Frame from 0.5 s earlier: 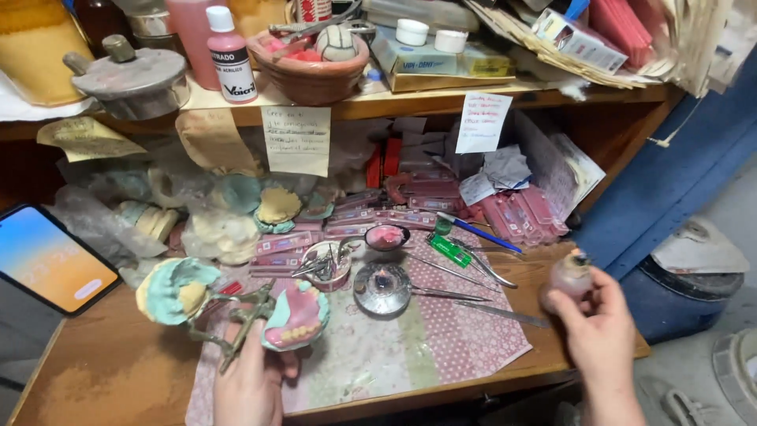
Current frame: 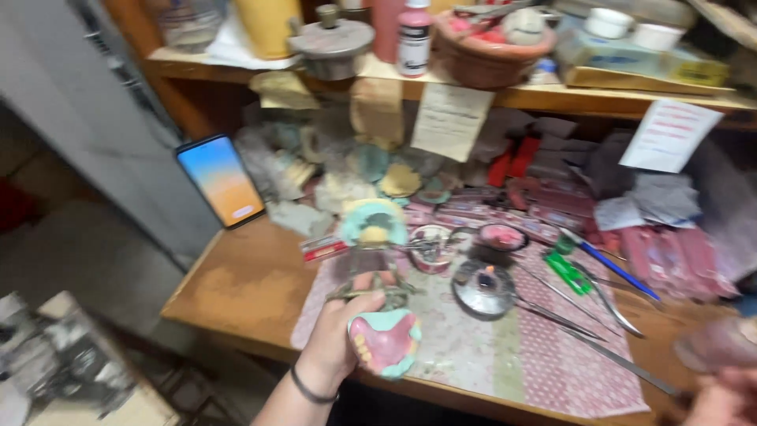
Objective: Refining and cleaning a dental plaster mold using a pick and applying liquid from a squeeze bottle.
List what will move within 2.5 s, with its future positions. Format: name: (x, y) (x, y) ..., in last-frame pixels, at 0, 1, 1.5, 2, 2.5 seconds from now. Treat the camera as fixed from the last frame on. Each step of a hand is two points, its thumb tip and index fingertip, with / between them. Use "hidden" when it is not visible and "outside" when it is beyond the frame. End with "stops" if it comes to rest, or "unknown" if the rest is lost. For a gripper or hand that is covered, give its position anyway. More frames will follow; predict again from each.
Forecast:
dental articulator with plaster molds: (378, 290) (393, 346) (384, 341) (355, 346) (342, 348)
left hand: (383, 297)/(393, 281) (329, 328)/(360, 317) (348, 361)/(359, 322) (337, 325)/(340, 295) (314, 310)/(343, 283)
right hand: (709, 383)/(696, 375) (495, 381)/(478, 340) (474, 376)/(460, 360) (402, 379)/(405, 343) (337, 406)/(379, 338)

